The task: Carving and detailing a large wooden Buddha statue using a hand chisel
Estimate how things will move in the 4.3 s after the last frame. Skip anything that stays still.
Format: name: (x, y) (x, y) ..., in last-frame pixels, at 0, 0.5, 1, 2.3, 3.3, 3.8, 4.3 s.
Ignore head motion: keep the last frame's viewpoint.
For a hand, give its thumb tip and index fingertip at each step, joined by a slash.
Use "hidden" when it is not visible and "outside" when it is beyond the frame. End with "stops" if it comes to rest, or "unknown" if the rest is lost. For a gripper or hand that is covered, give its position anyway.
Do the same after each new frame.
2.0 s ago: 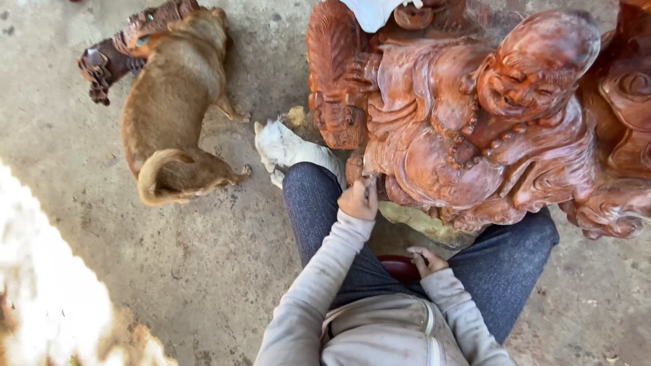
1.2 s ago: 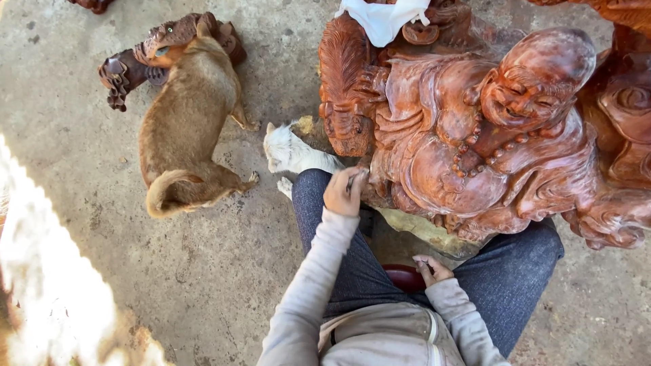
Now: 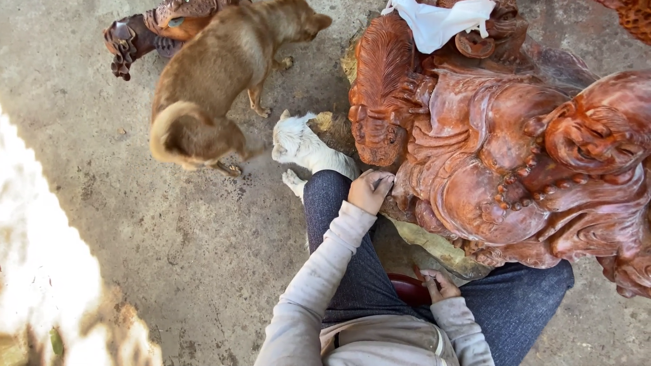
small folded piece of sandpaper: (390, 180) (400, 188) (414, 198) hidden hidden hidden (404, 249)
left hand: (390, 178)/(392, 175) (379, 195)/(399, 174) (412, 204)/(415, 194) (513, 239)/(529, 228) (412, 224)/(419, 196) (374, 209)/(395, 178) (408, 241)/(404, 232)
right hand: (427, 275)/(422, 270) (427, 277)/(423, 271) (428, 278)/(423, 272) (442, 272)/(439, 265) (439, 281)/(433, 273) stops

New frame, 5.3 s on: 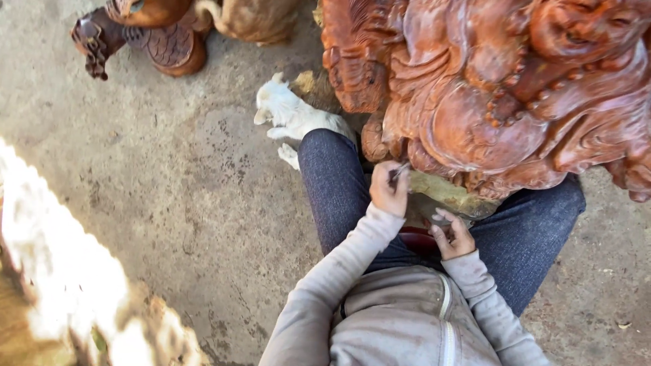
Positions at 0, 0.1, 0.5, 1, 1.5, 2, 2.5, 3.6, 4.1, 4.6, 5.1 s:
small folded piece of sandpaper: (402, 170) (403, 169) (408, 174) (438, 186) (429, 181) (421, 178) (417, 174) (469, 223) (525, 193) (563, 170) hidden
left hand: (406, 169)/(399, 165) (409, 164)/(406, 161) (415, 167)/(414, 167) (438, 181)/(436, 182) (434, 184)/(436, 180) (421, 182)/(418, 181) (414, 180)/(410, 182) (462, 237)/(470, 224) (428, 214)/(436, 197) (409, 194)/(414, 183) (399, 169)/(396, 158)
right hand: (435, 225)/(441, 208) (439, 225)/(443, 212) (444, 229)/(447, 219) (446, 228)/(449, 217) (448, 229)/(452, 220) (451, 230)/(451, 220) (451, 231)/(451, 221) (473, 224)/(470, 206) (533, 189)/(533, 188) (565, 172)/(563, 175) (563, 173)/(577, 182)

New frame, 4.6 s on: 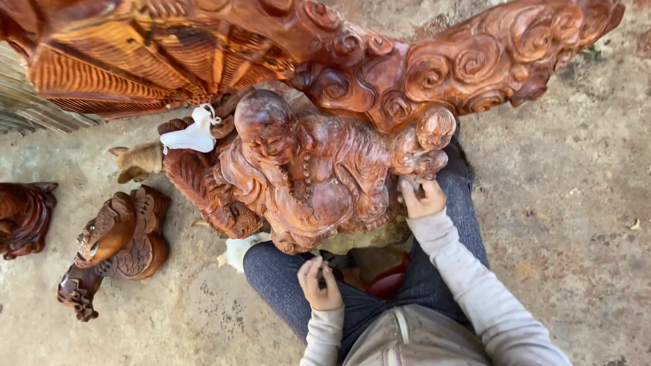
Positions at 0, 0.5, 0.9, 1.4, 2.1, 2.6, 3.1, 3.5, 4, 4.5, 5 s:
left hand: (324, 268)/(320, 259) (297, 259)/(290, 253) (286, 262)/(279, 259) (288, 239)/(280, 221) (297, 234)/(278, 226) stops
right hand: (405, 184)/(409, 185) (400, 188)/(410, 189) (407, 173)/(413, 174) (417, 175)/(413, 183) (410, 187)/(412, 185) (406, 181)/(410, 186) (414, 181)/(414, 185) (398, 195)/(398, 192) (413, 169)/(413, 174) (402, 181)/(412, 185) (393, 193)/(397, 194)

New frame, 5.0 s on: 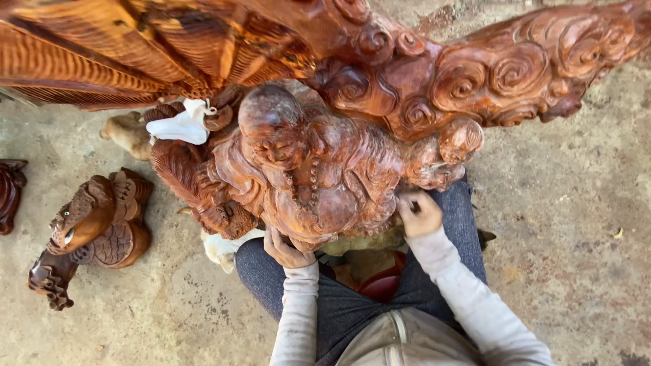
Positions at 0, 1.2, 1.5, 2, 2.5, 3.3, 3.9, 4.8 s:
small folded piece of sandpaper: hidden hidden (542, 112) (463, 119) (506, 113) (543, 69) (506, 58) (455, 42)
right hand: (395, 198)/(399, 200) (514, 148)/(521, 147) (549, 116)/(559, 113) (463, 116)/(468, 111) (517, 113)/(515, 109) (536, 69)/(547, 67) (480, 58)/(478, 56) (451, 61)/(452, 60)

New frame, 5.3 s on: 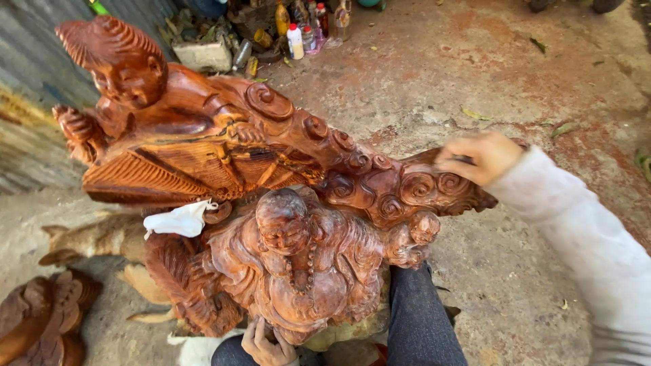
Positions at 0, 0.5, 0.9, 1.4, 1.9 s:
small folded piece of sandpaper: (434, 173) (462, 188) (452, 206) (440, 199) (428, 208)
right hand: (443, 175)/(437, 171) (458, 188)/(459, 197) (452, 203)/(454, 207) (439, 197)/(442, 198) (432, 206)/(436, 206)

